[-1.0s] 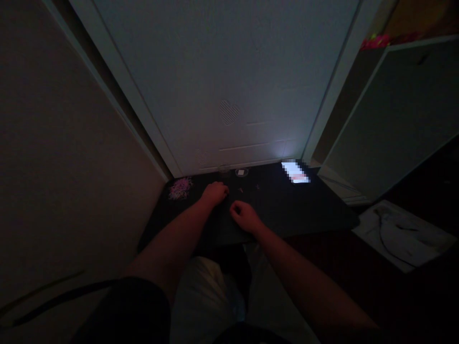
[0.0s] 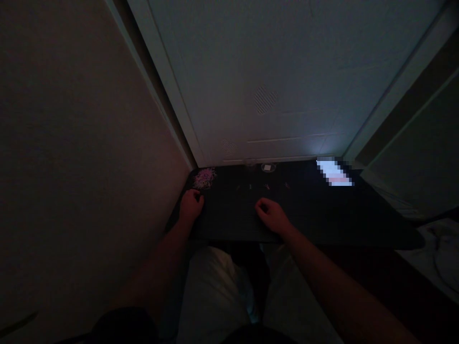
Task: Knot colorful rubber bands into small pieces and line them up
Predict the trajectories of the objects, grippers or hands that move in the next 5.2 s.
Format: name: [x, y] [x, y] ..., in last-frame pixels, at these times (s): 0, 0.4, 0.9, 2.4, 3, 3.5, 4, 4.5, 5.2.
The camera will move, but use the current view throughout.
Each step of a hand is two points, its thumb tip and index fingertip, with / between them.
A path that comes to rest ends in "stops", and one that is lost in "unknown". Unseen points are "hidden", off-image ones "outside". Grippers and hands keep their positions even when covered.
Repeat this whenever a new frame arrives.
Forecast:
small dark rubber band: hidden hidden hidden [196, 187] [217, 193] [255, 204] stops
left hand: [202, 197]/[199, 194] [207, 198]/[208, 192] [203, 196]/[203, 190] [194, 186]/[198, 186] [215, 190]/[216, 191] [254, 203]/[254, 203] [253, 204]/[254, 202] [252, 206]/[254, 200] [253, 207]/[254, 204]

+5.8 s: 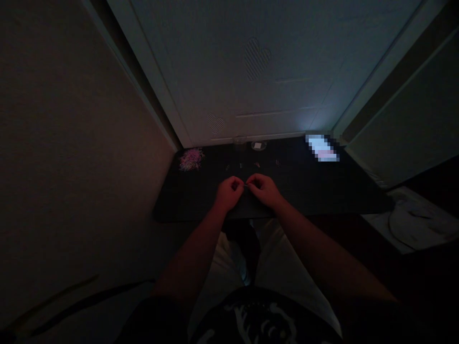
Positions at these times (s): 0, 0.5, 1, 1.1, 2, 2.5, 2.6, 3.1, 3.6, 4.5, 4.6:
right hand: [249, 185]/[247, 185] [248, 186]/[248, 186] [249, 185]/[249, 186] [248, 185]/[249, 186] [250, 182]/[250, 183] [250, 182]/[251, 184] [250, 182]/[251, 184] [250, 182]/[251, 183] [256, 176]/[258, 179] [247, 182]/[251, 189] [248, 180]/[251, 189]

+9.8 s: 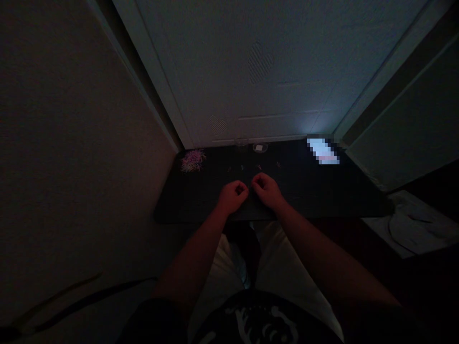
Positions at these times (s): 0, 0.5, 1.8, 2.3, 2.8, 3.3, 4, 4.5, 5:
small dark rubber band: [250, 186] [249, 187] [242, 181] [228, 169] stops
left hand: [247, 191]/[247, 192] [248, 189]/[247, 190] [242, 183]/[242, 183] [225, 171]/[225, 170] [220, 171]/[222, 168] [221, 174]/[224, 168] [192, 180]/[188, 174] [189, 181]/[186, 174] [184, 179]/[183, 179]

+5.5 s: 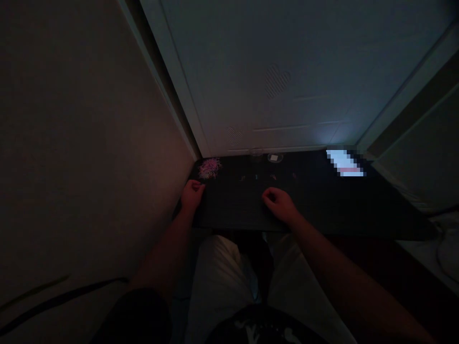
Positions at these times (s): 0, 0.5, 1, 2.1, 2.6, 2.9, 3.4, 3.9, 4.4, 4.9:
small pink rubber band: [204, 185] [207, 185] [260, 189] [262, 193] stops
left hand: [204, 186]/[200, 185] [206, 185]/[202, 184] [257, 192]/[257, 190] [260, 196]/[258, 193] stops

